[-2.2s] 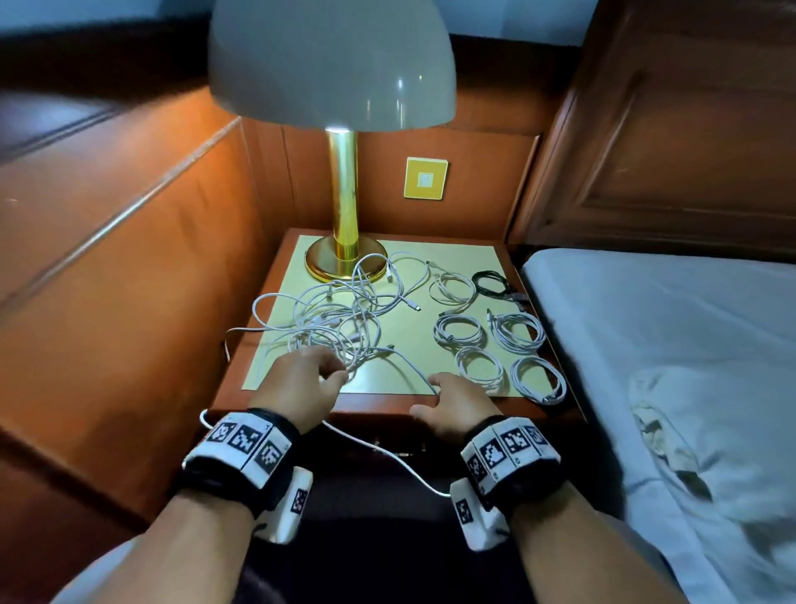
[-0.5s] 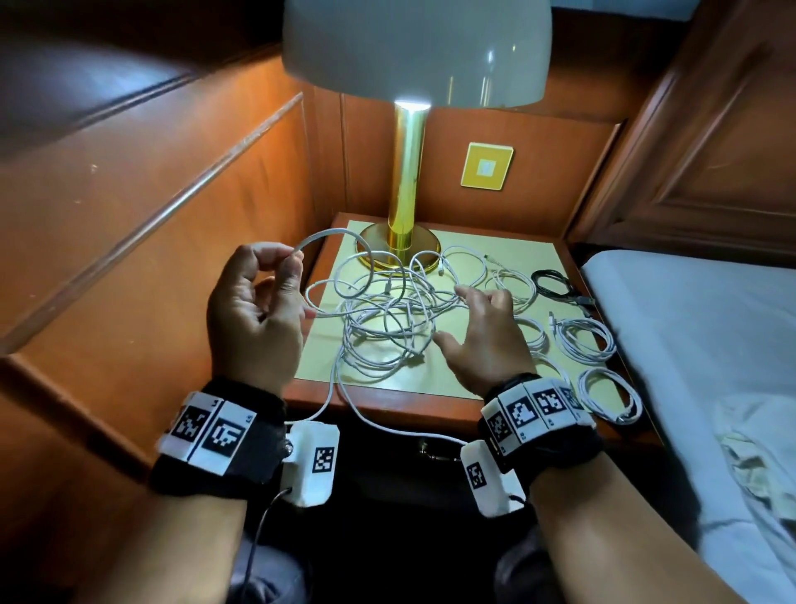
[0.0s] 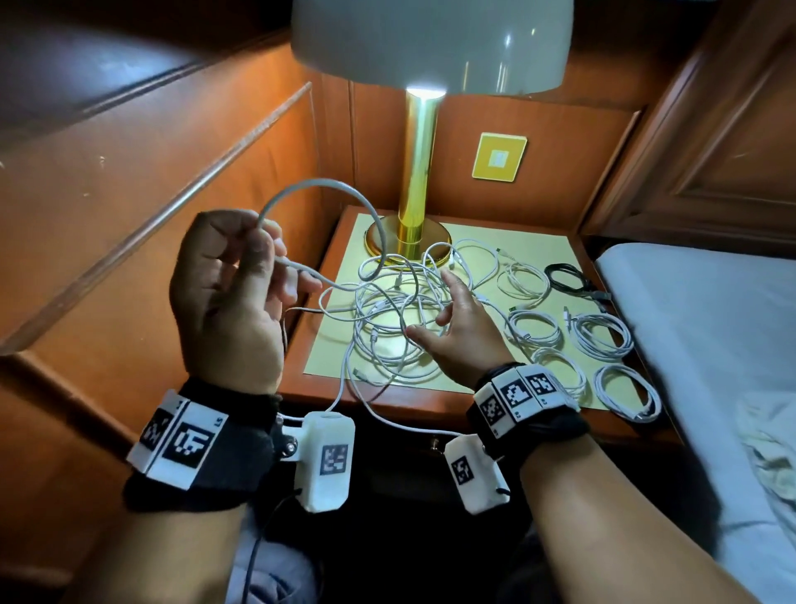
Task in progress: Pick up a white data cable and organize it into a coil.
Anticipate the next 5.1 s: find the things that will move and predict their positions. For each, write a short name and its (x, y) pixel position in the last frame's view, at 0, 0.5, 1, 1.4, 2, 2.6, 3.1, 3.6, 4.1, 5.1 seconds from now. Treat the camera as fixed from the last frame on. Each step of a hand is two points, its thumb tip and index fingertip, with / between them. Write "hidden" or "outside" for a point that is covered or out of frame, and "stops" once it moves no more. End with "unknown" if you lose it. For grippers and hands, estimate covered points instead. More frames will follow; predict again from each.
white data cable: (354, 249) (343, 253) (375, 310) (354, 330) (393, 275) (432, 260) (389, 266) (391, 265) (423, 247) (476, 238)
left hand: (262, 231)/(271, 230) (255, 246)/(265, 251) (320, 291)/(332, 304) (314, 297)/(308, 316) (378, 311)/(385, 297) (336, 318)/(336, 321) (330, 251)/(340, 252) (343, 248)/(367, 247) (396, 321)/(393, 333) (272, 279)/(286, 260)
right hand: (407, 326)/(440, 264) (423, 291)/(421, 301) (427, 314)/(435, 288) (402, 334)/(400, 337) (445, 265)/(433, 302) (488, 249)/(470, 284) (408, 297)/(403, 294) (397, 302)/(394, 319) (425, 280)/(416, 308) (481, 264)/(473, 292)

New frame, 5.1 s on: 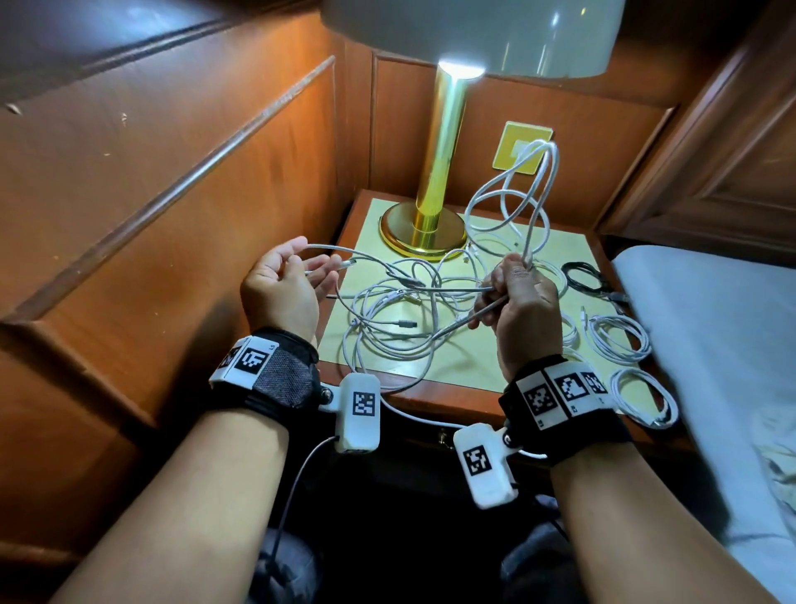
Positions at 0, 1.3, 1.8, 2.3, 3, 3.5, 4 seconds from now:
white data cable: (507, 230) (553, 217) (416, 565) outside (500, 490) (493, 531) (501, 508)
left hand: (290, 260)/(305, 241) (325, 253)/(331, 217) (396, 443)/(432, 423) (478, 542)/(476, 538) (422, 487)/(469, 490) (488, 508)/(511, 469) (506, 503)/(499, 500)
right hand: (511, 257)/(501, 286) (519, 259)/(495, 293) (434, 527)/(455, 579) (544, 530)/(533, 490) (635, 446)/(610, 427) (528, 517)/(516, 544) (507, 529)/(493, 526)

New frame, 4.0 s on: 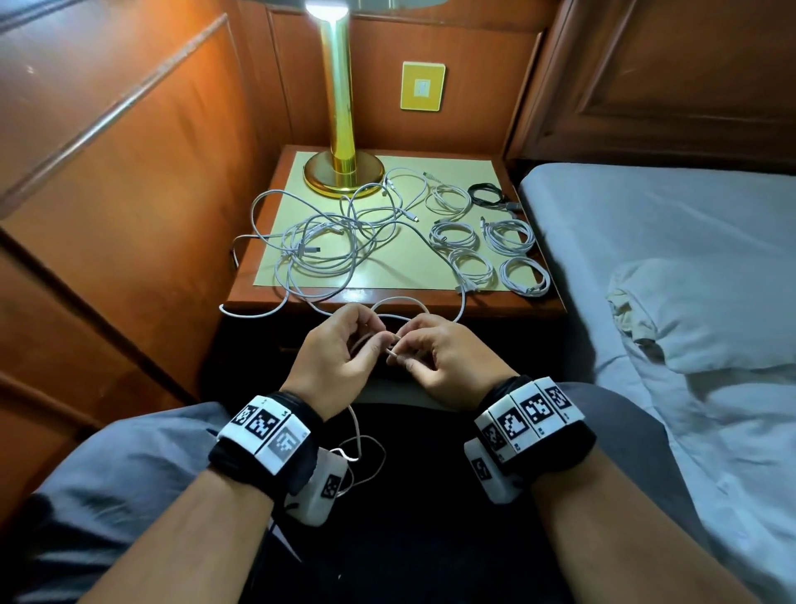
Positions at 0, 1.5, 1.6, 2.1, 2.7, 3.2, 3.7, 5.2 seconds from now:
white data cable: (388, 342) (391, 325) (391, 326) (388, 332) (378, 350) (411, 314) (447, 286) (430, 295)
left hand: (388, 335)/(382, 334) (381, 330)/(388, 335) (380, 325)/(385, 332) (374, 325)/(376, 325) (372, 327)/(373, 326) (372, 313)/(380, 312) (336, 320)/(346, 315) (323, 291)/(324, 283)
right hand: (396, 358)/(388, 360) (413, 299)/(402, 310) (416, 296)/(404, 305) (421, 316)/(403, 313) (380, 355)/(382, 355) (444, 289)/(435, 304) (482, 265)/(470, 256) (472, 265)/(469, 287)

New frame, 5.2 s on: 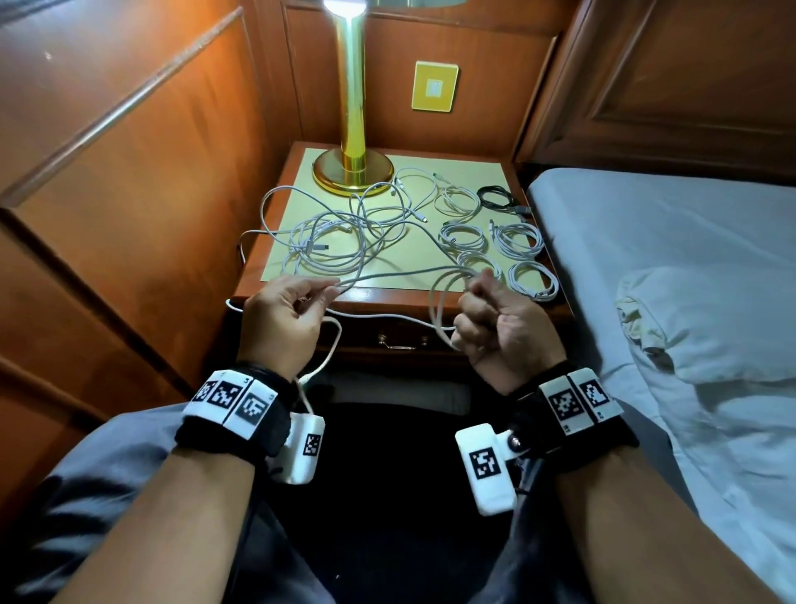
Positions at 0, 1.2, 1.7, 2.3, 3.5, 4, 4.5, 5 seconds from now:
white data cable: (442, 296) (447, 312) (445, 324) (456, 317) (541, 291) (456, 326) (417, 339) (384, 331)
left hand: (333, 289)/(334, 281) (345, 309)/(355, 323) (427, 383)/(433, 392) (376, 364)/(403, 360) (305, 252)/(300, 298) (389, 315)/(385, 283) (405, 319)/(401, 342) (366, 290)/(364, 322)
right hand: (485, 267)/(482, 290) (489, 267)/(497, 297) (453, 286)/(441, 293) (491, 266)/(476, 260) (539, 264)/(550, 267) (461, 286)/(479, 303) (423, 294)/(427, 321) (416, 318)/(407, 330)

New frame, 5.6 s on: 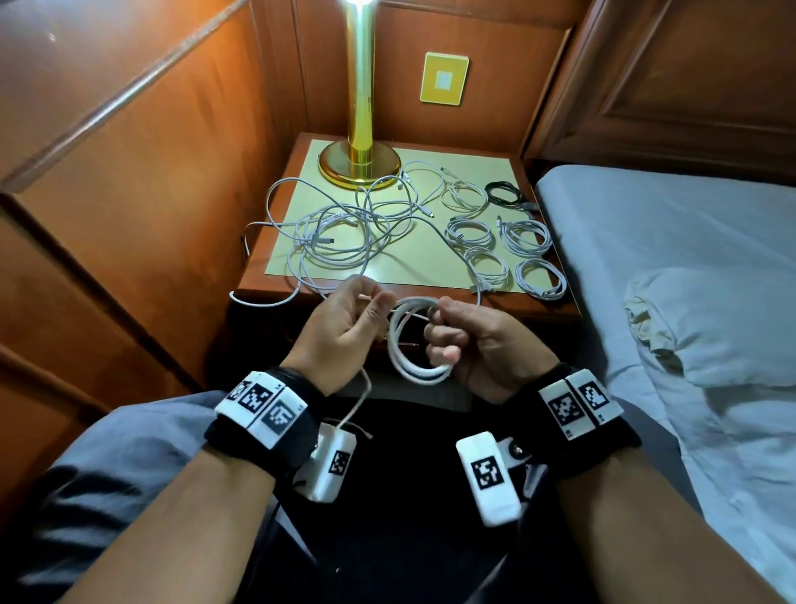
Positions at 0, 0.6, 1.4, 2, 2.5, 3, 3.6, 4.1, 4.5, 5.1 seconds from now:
white data cable: (418, 340) (457, 303) (423, 322) (418, 323) (493, 297) (506, 294) (497, 291) (422, 352) (428, 355) (426, 334)
left hand: (391, 292)/(382, 305) (381, 335)/(391, 328) (403, 326)/(412, 333) (393, 324)/(417, 323) (369, 280)/(353, 323) (359, 287)/(320, 322) (386, 344)/(379, 356) (404, 318)/(390, 323) (401, 313)/(397, 331) (392, 297)/(380, 315)
right hand: (443, 297)/(447, 314) (488, 271)/(490, 290) (444, 294)/(436, 305) (437, 289)/(428, 304) (530, 267)/(514, 276) (549, 262)/(534, 271) (518, 254)/(507, 266) (420, 313)/(427, 336) (429, 293)/(438, 327) (446, 277)/(449, 313)

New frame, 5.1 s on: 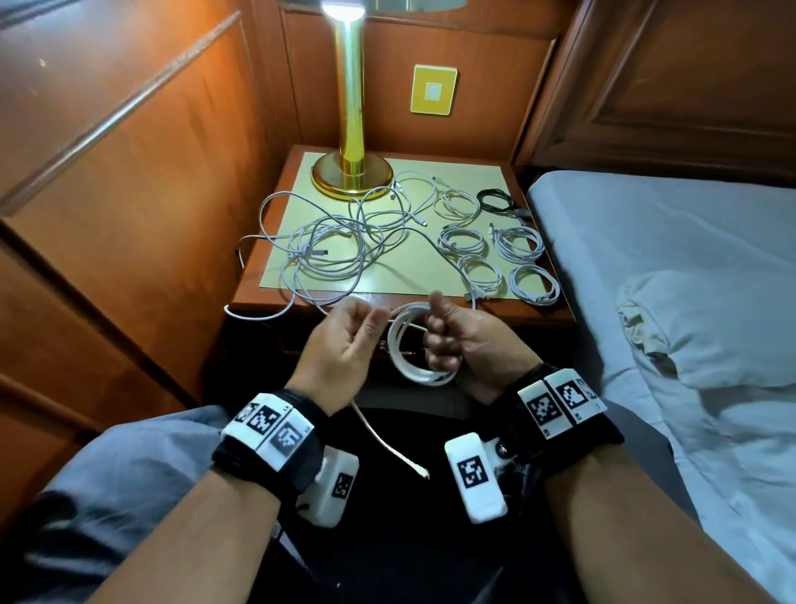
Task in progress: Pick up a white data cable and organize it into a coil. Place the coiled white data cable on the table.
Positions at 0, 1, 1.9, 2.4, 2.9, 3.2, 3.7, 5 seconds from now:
white data cable: (420, 345) (417, 372) (403, 358) (400, 339) (440, 314) (423, 324) (400, 326) (450, 301)
left hand: (385, 308)/(374, 326) (392, 329)/(396, 328) (389, 326)/(390, 327) (395, 333)/(383, 317) (389, 323)/(382, 353) (399, 347)/(409, 368) (373, 336)/(387, 328) (377, 313)/(382, 310)
right hand: (439, 287)/(442, 323) (413, 312)/(425, 351) (416, 300)/(432, 337) (417, 288)/(400, 328) (466, 258)/(466, 301) (441, 277)/(444, 307) (417, 288)/(423, 330) (473, 290)/(470, 286)

